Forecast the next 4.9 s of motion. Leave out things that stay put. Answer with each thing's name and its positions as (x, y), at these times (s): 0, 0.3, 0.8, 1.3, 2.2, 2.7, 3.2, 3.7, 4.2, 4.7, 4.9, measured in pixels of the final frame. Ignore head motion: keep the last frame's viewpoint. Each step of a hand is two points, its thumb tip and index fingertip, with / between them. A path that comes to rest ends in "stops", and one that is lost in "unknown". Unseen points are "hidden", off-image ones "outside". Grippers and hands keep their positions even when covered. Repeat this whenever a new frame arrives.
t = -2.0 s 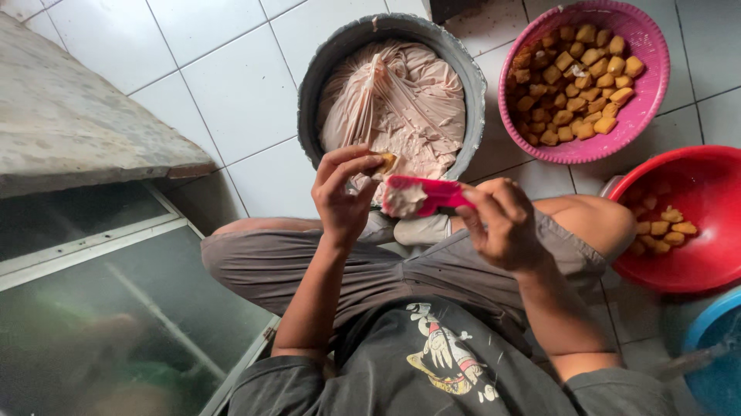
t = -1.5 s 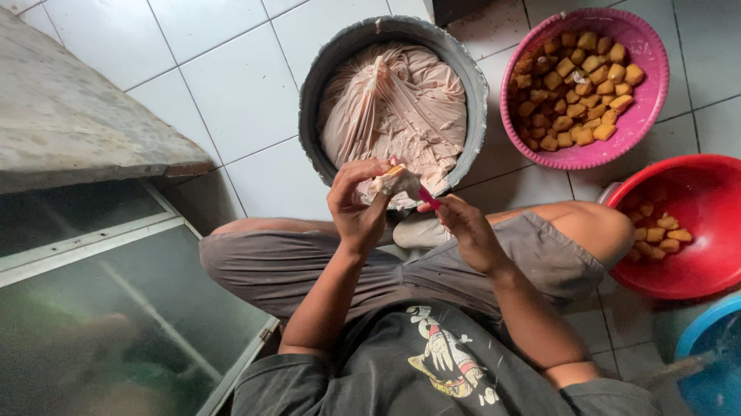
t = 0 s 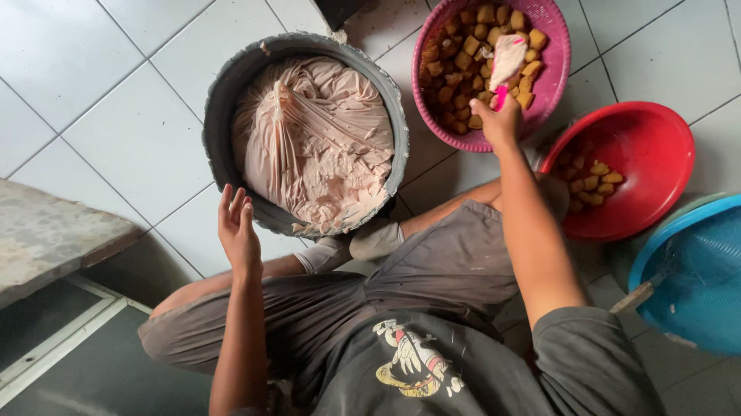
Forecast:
pink plastic spatula: (504, 79) (467, 76) (461, 107) (413, 150) (394, 179) (404, 183) (389, 183) (437, 149) (504, 116) (461, 90) (459, 89)
fried tofu piece: hidden hidden (414, 132) (370, 186) (377, 188) (380, 190) (340, 173) (355, 82) hidden hidden hidden
left hand: (247, 206)/(228, 187) (293, 223)/(278, 196) (369, 184)/(367, 164) (361, 189)/(364, 180) (374, 197)/(375, 186) (391, 200)/(352, 166) (347, 186)/(324, 160) (355, 80)/(359, 73) (335, 161)/(325, 140) (311, 234)/(307, 216) (327, 234)/(324, 216)
right hand: (470, 96)/(490, 102) (456, 92)/(466, 90) (426, 138)/(444, 143) (385, 187)/(398, 184) (402, 195)/(389, 199) (404, 201)/(405, 197) (402, 198)/(387, 198) (443, 166)/(426, 168) (490, 125)/(480, 135) (463, 111)/(465, 98) (454, 109)/(462, 101)

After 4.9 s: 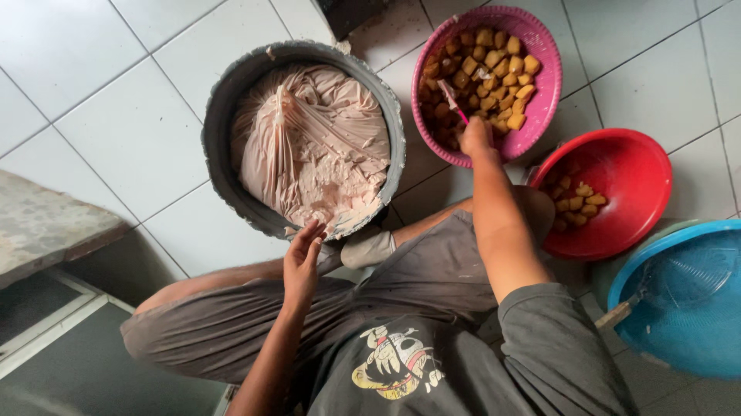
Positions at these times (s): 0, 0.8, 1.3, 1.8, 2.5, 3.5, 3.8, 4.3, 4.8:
pink plastic spatula: (455, 105) (368, 180) (358, 208) (367, 201) (386, 155) (392, 186) (402, 183) (382, 207) (430, 170)
fried tofu piece: hidden (306, 221) (292, 230) (291, 222) (374, 201) (354, 190) (339, 188) (329, 210) (339, 128)
left hand: (319, 239)/(317, 221) (302, 221)/(303, 202) (290, 230)/(289, 213) (290, 221)/(281, 214) (361, 207)/(368, 198) (363, 210)/(332, 162) (357, 196)/(344, 178) (333, 209)/(326, 198) (352, 119)/(355, 116)
right hand: (450, 124)/(458, 117) (381, 190)/(378, 181) (378, 204)/(366, 206) (379, 213)/(376, 217) (384, 193)/(384, 192) (405, 203)/(408, 188) (416, 195)/(420, 181) (401, 224)/(395, 215) (442, 189)/(425, 190)

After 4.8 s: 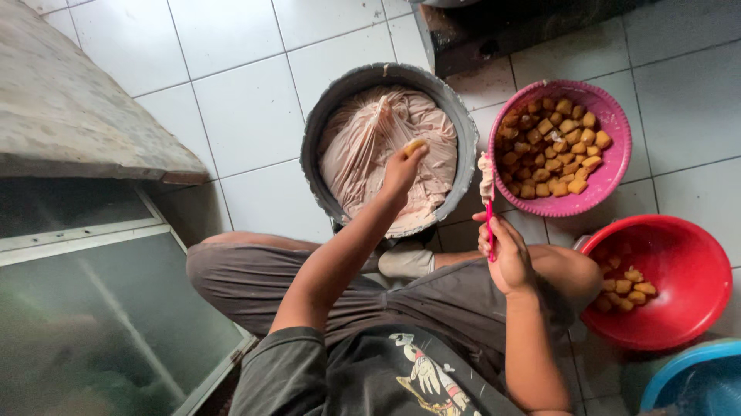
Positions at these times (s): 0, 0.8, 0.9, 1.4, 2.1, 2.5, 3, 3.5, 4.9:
pink plastic spatula: (489, 201) (596, 166) (590, 166) (571, 162) (462, 179) (409, 199) (397, 229) (403, 197) (436, 201)
fried tofu piece: hidden hidden hidden hidden (416, 202) (342, 207) (334, 208) (375, 222) (407, 192)
left hand: (429, 143)/(430, 143) (287, 171)/(287, 185) (292, 178)/(295, 194) (295, 192)/(290, 184) (422, 196)/(416, 197) (337, 204)/(336, 189) (331, 205)/(334, 195) (372, 219)/(370, 206) (406, 209)/(395, 169)
right hand: (496, 221)/(478, 218) (567, 167)/(570, 174) (552, 163)/(557, 161) (538, 165)/(561, 162) (425, 218)/(437, 201) (427, 209)/(420, 200) (412, 237)/(402, 229) (392, 235)/(396, 222) (442, 216)/(448, 205)

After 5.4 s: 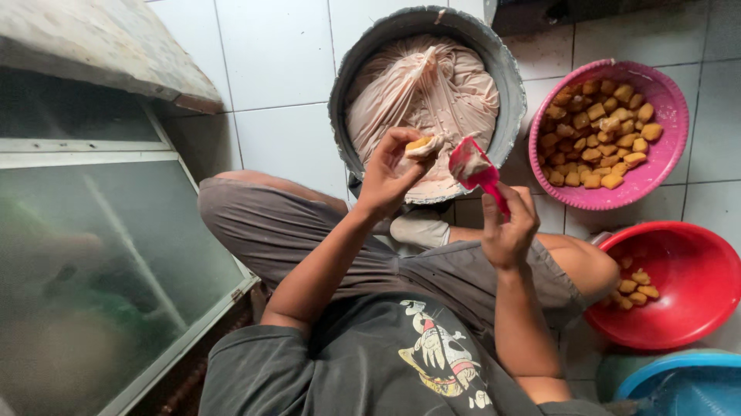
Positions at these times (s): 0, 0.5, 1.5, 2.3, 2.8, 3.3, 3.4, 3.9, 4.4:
pink plastic spatula: (483, 176) (460, 173) (603, 183) (619, 124) (648, 156) (618, 150) (578, 154) (497, 174) (511, 172)
fried tofu piece: hidden hidden hidden hidden hidden (576, 138) (524, 152) (451, 174) (451, 180)
left hand: (430, 163)/(420, 142) (428, 171)/(420, 151) (384, 74)/(414, 75) (356, 140)/(372, 140) (347, 150)/(356, 147) (408, 154)/(422, 153) (441, 155)/(458, 153) (451, 176)/(443, 170) (458, 192)/(456, 170)
right hand: (484, 193)/(491, 184) (470, 196)/(469, 189) (583, 186)/(573, 192) (587, 115)/(587, 121) (621, 150)/(635, 152) (583, 140)/(583, 141) (533, 161)/(535, 159) (460, 185)/(459, 175) (454, 189)/(468, 169)

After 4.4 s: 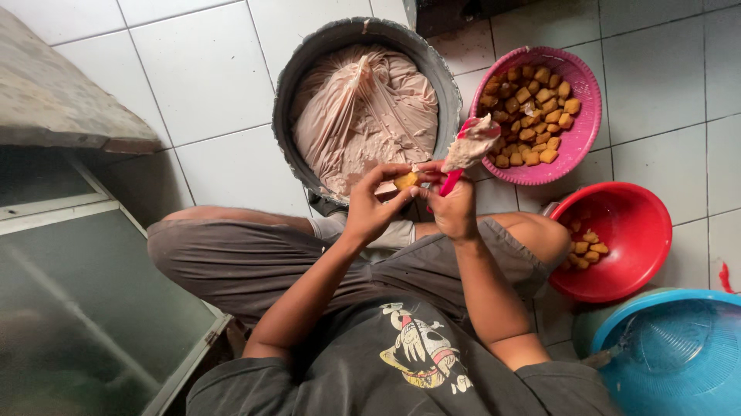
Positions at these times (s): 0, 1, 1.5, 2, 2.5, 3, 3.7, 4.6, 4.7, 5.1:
pink plastic spatula: (460, 163) (422, 165) (428, 159) (441, 162) (420, 172) (461, 175) (567, 154) (513, 157) (475, 172) (368, 184)
fried tofu piece: (406, 180) (383, 159) (399, 159) (402, 154) (399, 140) (405, 146) hidden hidden hidden hidden
fried tofu piece: hidden hidden hidden hidden hidden hidden hidden (469, 185) (437, 203) (318, 183)
left hand: (415, 191)/(409, 170) (387, 156)/(388, 157) (397, 170)/(394, 133) (412, 163)/(406, 140) (389, 145)/(402, 115) (418, 143)/(404, 133) (338, 133)/(336, 105) (431, 208)/(427, 180) (451, 208)/(447, 193) (322, 186)/(327, 177)
right hand: (411, 188)/(420, 167) (425, 179)/(412, 184) (436, 177)/(434, 173) (446, 177)/(452, 167) (435, 192)/(438, 179) (463, 190)/(448, 188) (537, 154)/(529, 164) (471, 191)/(478, 182) (447, 205)/(447, 197) (391, 191)/(389, 186)

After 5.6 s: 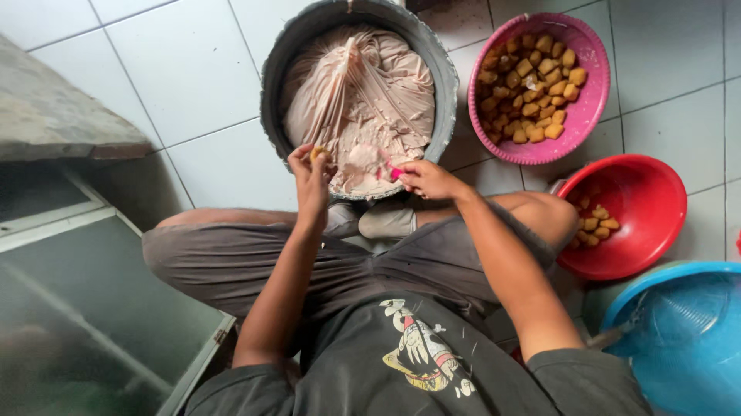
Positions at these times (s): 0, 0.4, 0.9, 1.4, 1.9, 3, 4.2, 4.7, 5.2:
pink plastic spatula: (387, 171) (429, 130) (426, 132) (417, 154) (430, 147) (409, 160) (585, 114) (550, 98) (572, 114)
pink plastic basket of fried tofu: (538, 88) (538, 88) (538, 88) (538, 88) (538, 88) (538, 88) (538, 88) (538, 88) (539, 106)
fried tofu piece: (318, 155) (394, 155) (403, 166) (388, 128) (396, 130) (365, 147) hidden hidden hidden
left hand: (320, 154)/(312, 146) (393, 152)/(394, 156) (390, 165)/(401, 159) (384, 137)/(390, 125) (391, 142)/(399, 124) (374, 156)/(370, 135) (293, 153)/(293, 142) (271, 190)/(278, 185) (341, 193)/(347, 186)
right hand: (397, 179)/(389, 180) (395, 168)/(407, 155) (412, 153)/(407, 162) (432, 162)/(410, 173) (449, 163)/(440, 165) (427, 176)/(427, 178) (545, 118)/(543, 118) (564, 109)/(559, 112) (540, 127)/(551, 128)

